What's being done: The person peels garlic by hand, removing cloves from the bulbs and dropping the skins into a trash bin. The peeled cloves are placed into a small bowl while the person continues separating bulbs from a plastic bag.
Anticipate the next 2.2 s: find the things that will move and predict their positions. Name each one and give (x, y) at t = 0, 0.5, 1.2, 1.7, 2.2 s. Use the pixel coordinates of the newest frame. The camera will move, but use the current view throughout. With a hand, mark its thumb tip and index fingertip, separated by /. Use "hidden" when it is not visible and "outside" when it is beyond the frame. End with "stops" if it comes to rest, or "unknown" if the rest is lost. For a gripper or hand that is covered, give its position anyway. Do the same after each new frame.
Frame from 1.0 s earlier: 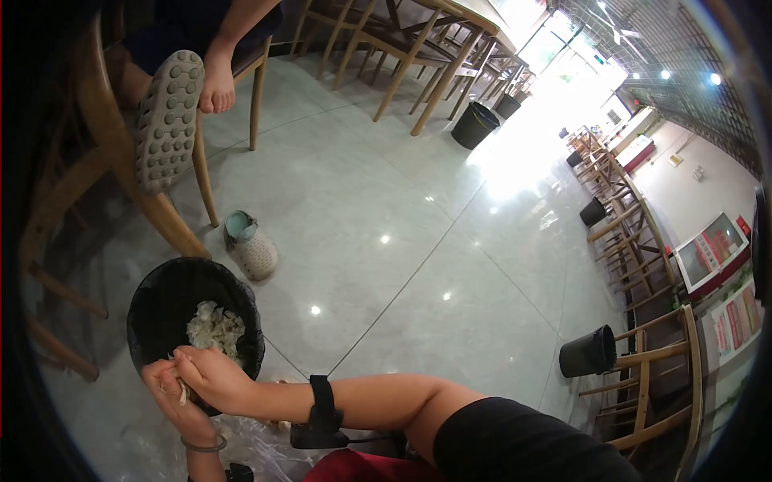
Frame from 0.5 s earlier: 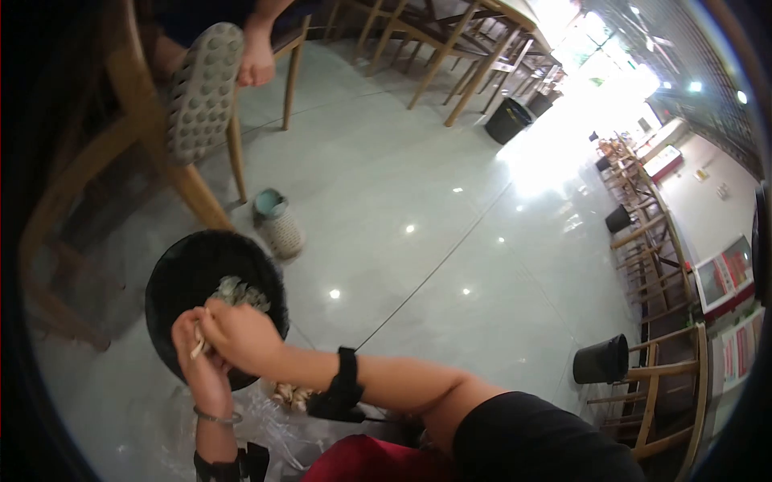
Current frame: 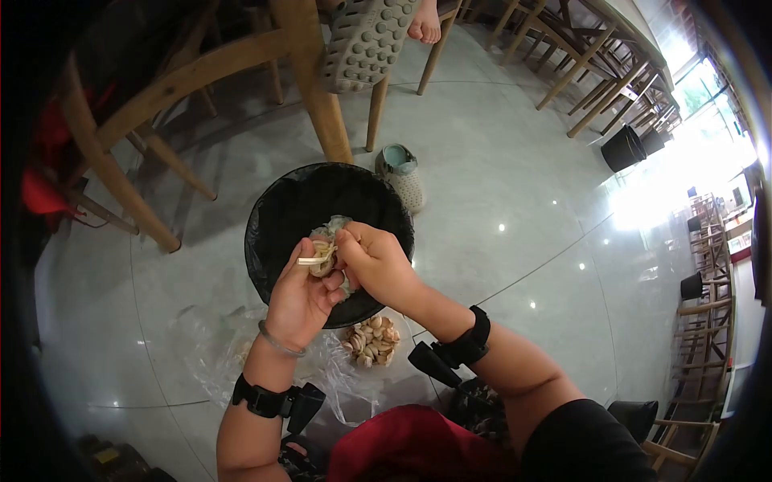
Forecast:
garlic bulb: (321, 257) (321, 249) (318, 250) (336, 249) (292, 236)
left hand: (300, 240)/(326, 243) (297, 242)/(318, 237) (324, 255)/(319, 231) (336, 265)/(330, 240) (299, 240)/(286, 219)
right hand: (334, 234)/(342, 257) (355, 218)/(355, 253) (338, 231)/(338, 213) (343, 221)/(333, 222) (353, 230)/(351, 230)

